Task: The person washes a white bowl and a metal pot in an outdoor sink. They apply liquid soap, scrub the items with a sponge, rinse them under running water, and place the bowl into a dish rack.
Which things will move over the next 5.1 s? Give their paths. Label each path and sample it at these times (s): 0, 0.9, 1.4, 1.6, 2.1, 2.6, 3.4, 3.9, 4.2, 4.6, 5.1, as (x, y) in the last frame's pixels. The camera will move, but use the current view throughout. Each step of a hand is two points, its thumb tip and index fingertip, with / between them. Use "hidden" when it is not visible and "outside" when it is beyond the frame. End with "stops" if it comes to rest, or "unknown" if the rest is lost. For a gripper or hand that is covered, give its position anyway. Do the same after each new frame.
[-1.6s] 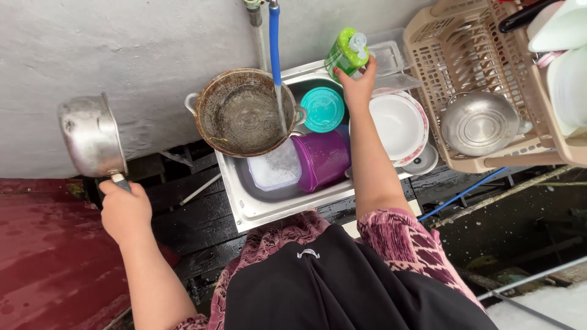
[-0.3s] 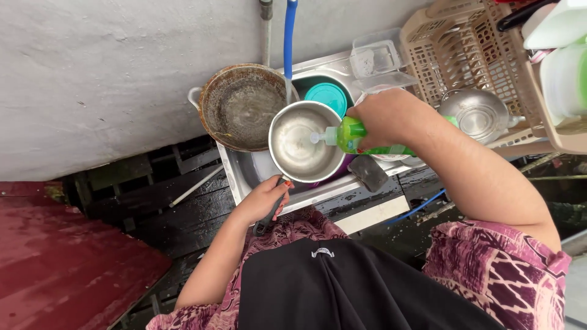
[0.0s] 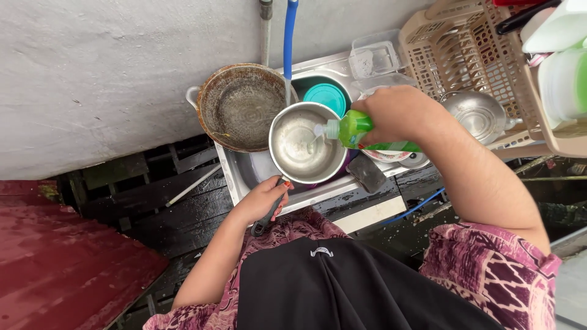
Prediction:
steel saucepan with black handle: (308, 143) (278, 131) (271, 129) (270, 128) (246, 121) (236, 119) (252, 114) (266, 117) (248, 107) (232, 109) (240, 107)
green dish soap bottle: (371, 131) (355, 43) (350, 51) stops
dark scouring sponge: (367, 173) (367, 173) (367, 173) (367, 173) (364, 163) (347, 142) (271, 94) (259, 94) (241, 128) (233, 128) (237, 116)
left hand: (286, 184)/(291, 191) (271, 176)/(279, 182) (266, 174)/(275, 178) (265, 174)/(272, 178) (243, 173)/(250, 175) (235, 170)/(240, 170) (256, 161)/(256, 162) (265, 164)/(266, 162) (250, 159)/(251, 155) (238, 158)/(233, 150) (246, 155)/(238, 143)
right hand: (365, 144)/(358, 117) (349, 43)/(370, 31) (344, 53)/(376, 36) (346, 55)/(381, 35) (359, 182)/(369, 172) (342, 141)/(354, 130) (258, 108)/(260, 101) (256, 103)/(259, 103) (246, 126)/(243, 121) (234, 138)/(226, 127) (235, 130)/(239, 121)

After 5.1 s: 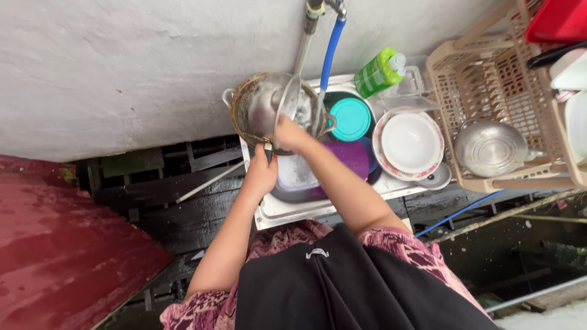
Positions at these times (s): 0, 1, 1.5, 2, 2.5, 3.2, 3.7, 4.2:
steel saucepan with black handle: (273, 110) (293, 116) (283, 110) (277, 104) (284, 114) (274, 111) (272, 90) (281, 115)
dark scouring sponge: (271, 118) (288, 89) (289, 115) (273, 129) (291, 87) (284, 106) (262, 125) (289, 98)
left hand: (273, 156)/(266, 145) (293, 168)/(292, 162) (286, 159)/(278, 148) (279, 154)/(269, 135) (278, 164)/(277, 155) (277, 159)/(268, 144) (270, 151)/(263, 137) (278, 166)/(277, 157)
right hand: (262, 132)/(266, 125) (282, 96)/(283, 95) (281, 94)/(267, 100) (253, 124)/(265, 126) (289, 101)/(282, 95) (279, 96)/(267, 99) (252, 123)/(257, 119) (287, 109)/(284, 99)

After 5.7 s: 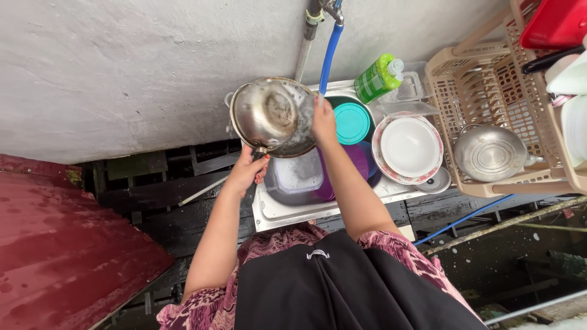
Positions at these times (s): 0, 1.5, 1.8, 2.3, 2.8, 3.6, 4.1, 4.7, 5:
steel saucepan with black handle: (266, 115) (277, 104) (275, 120) (274, 122) (283, 116) (278, 97) (295, 121) (285, 124) (282, 140)
dark scouring sponge: (312, 110) hidden hidden (271, 94) (292, 78) hidden hidden (327, 114) (296, 135)
left hand: (269, 156)/(263, 141) (276, 155)/(264, 130) (253, 130)/(256, 122) (257, 105)/(265, 112) (263, 114)/(264, 138) (246, 105)/(256, 103) (263, 104)/(267, 107) (248, 101)/(261, 108) (266, 126)/(261, 113)
right hand: (312, 96)/(310, 101) (299, 89)/(288, 95) (297, 100)/(294, 110) (260, 98)/(270, 97) (290, 76)/(293, 84) (310, 97)/(297, 103) (319, 97)/(326, 113) (308, 114)/(312, 112) (291, 147)/(299, 132)

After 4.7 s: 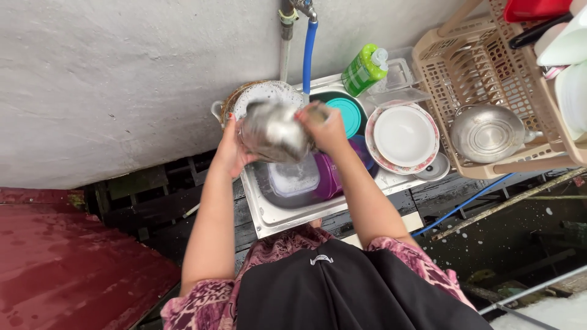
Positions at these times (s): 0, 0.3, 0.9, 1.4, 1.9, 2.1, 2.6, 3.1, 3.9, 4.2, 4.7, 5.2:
steel saucepan with black handle: (273, 131) (273, 146) (276, 138) (276, 134) (267, 142) (276, 141) (282, 146) (280, 140) (272, 153) (278, 147) (281, 141) (277, 153)
dark scouring sponge: (315, 116) (286, 141) (263, 151) (257, 138) (270, 161) (282, 111) (265, 165) (256, 141) (264, 166) (260, 146) (262, 151) (270, 176)
left hand: (232, 112)/(248, 116) (255, 134)/(249, 121) (242, 131)/(242, 116) (239, 136)/(236, 119) (234, 143)/(221, 121) (249, 150)/(238, 136) (242, 145)/(238, 128) (238, 153)/(241, 139) (240, 150)/(228, 130) (243, 153)/(238, 137) (241, 149)/(238, 131) (241, 149)/(230, 125)
right hand: (294, 118)/(299, 115) (282, 153)/(288, 137) (260, 158)/(254, 150) (249, 144)/(248, 137) (276, 156)/(274, 155) (279, 123)/(281, 122) (262, 168)/(262, 166) (240, 147)/(253, 131) (267, 172)/(267, 163) (258, 148)/(257, 142) (260, 136)/(255, 125) (275, 174)/(274, 174)

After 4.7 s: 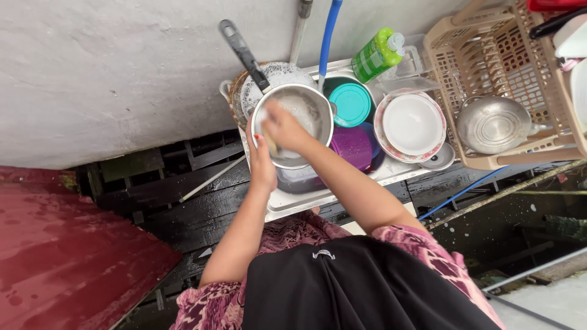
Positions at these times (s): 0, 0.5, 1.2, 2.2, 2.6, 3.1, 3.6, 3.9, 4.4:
steel saucepan with black handle: (293, 126) (286, 137) (285, 128) (281, 131) (298, 128) (313, 135) (301, 129) (285, 127) (290, 125)
dark scouring sponge: (270, 136) (278, 161) (274, 152) (296, 138) (301, 98) (287, 134) (278, 121) (278, 151) (297, 104)
left hand: (252, 132)/(247, 113) (250, 132)/(239, 107) (248, 129)/(240, 114) (251, 140)/(242, 130) (265, 131)/(258, 113) (278, 141)/(272, 119) (266, 140)/(257, 124) (250, 136)/(239, 114) (261, 131)/(252, 108)
right hand: (268, 120)/(263, 109) (283, 159)/(281, 160) (278, 158)/(275, 152) (294, 140)/(293, 140) (292, 112)/(292, 109) (283, 139)/(281, 131) (279, 113)/(278, 108) (286, 152)/(286, 149) (296, 115)/(295, 114)

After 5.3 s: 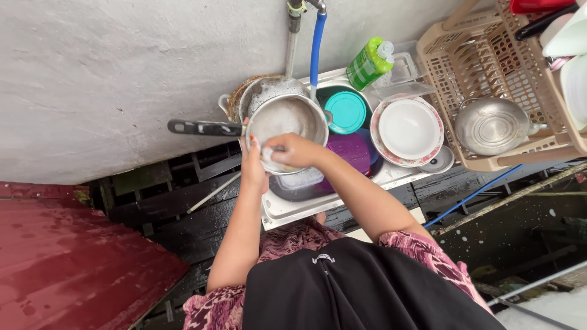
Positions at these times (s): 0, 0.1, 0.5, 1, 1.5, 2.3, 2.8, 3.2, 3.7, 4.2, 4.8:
steel saucepan with black handle: (287, 134) (284, 133) (299, 132) (299, 128) (301, 127) (289, 131) (297, 131) (304, 135) (297, 146) (285, 138) (234, 150)
dark scouring sponge: (272, 152) (290, 147) (284, 117) (281, 117) (280, 121) (279, 150) (300, 121) (303, 167) (334, 127) (286, 155) (384, 157)
left hand: (252, 138)/(246, 131) (249, 136)/(245, 127) (275, 142)/(262, 140) (262, 139)/(257, 132) (286, 146)/(283, 139) (263, 143)/(254, 134) (280, 152)/(268, 143) (273, 132)/(270, 132) (263, 133)/(270, 135) (258, 142)/(273, 142) (196, 153)/(202, 148)
right hand: (275, 156)/(267, 152) (288, 148)/(285, 148) (286, 116)/(289, 111) (279, 119)/(280, 112) (291, 107)/(290, 101) (282, 156)/(280, 150) (301, 135)/(302, 126) (291, 172)/(294, 161) (324, 117)/(327, 122) (270, 155)/(277, 151) (385, 154)/(389, 155)

